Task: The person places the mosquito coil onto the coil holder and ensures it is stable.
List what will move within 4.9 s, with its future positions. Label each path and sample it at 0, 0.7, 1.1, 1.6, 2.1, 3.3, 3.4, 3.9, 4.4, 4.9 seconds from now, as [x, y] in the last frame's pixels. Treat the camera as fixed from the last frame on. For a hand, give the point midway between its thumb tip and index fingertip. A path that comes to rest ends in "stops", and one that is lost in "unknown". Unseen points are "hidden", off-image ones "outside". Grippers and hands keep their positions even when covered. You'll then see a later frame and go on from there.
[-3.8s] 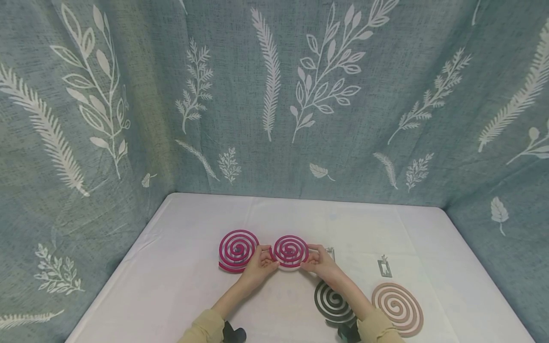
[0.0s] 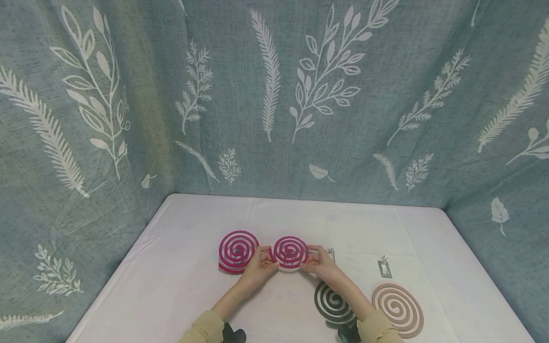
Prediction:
left hand: [265, 252] [265, 252] [265, 252] [264, 252] [264, 252] [262, 253] [262, 253] [259, 257] [265, 269] [285, 282]
right hand: [292, 252] [292, 252] [293, 251] [292, 252] [293, 250] [297, 249] [297, 248] [298, 248] [300, 253] [315, 264]

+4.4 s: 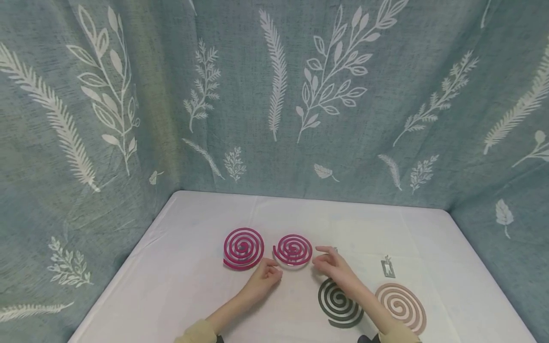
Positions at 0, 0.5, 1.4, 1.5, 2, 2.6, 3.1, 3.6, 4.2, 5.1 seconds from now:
dark green mosquito coil: [340, 301] [340, 301] [340, 301] [340, 301] [340, 301] [341, 299] [341, 298] [341, 298] [340, 298] [340, 283]
left hand: [269, 266] [289, 279] [313, 289] [313, 291] [314, 299] [318, 294] [315, 293] [314, 293] [314, 292] [313, 276]
right hand: [304, 251] [319, 262] [344, 280] [345, 283] [345, 293] [341, 297] [341, 297] [340, 297] [339, 295] [344, 280]

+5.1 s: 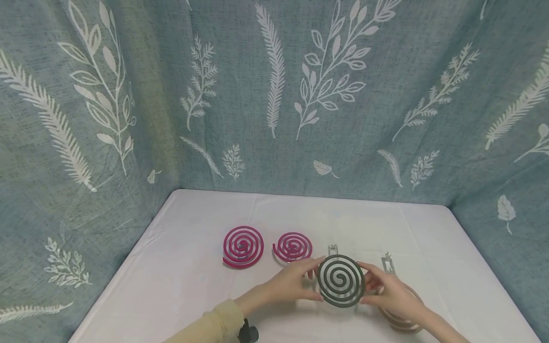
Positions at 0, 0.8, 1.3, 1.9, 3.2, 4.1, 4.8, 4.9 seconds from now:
dark green mosquito coil: [341, 280] [339, 251] [343, 239] [346, 231] [343, 236] [341, 243] stops
left hand: [313, 274] [309, 248] [310, 236] [312, 228] [313, 233] [312, 241] stops
right hand: [344, 278] [347, 252] [351, 243] [354, 235] [349, 239] [346, 245] stops

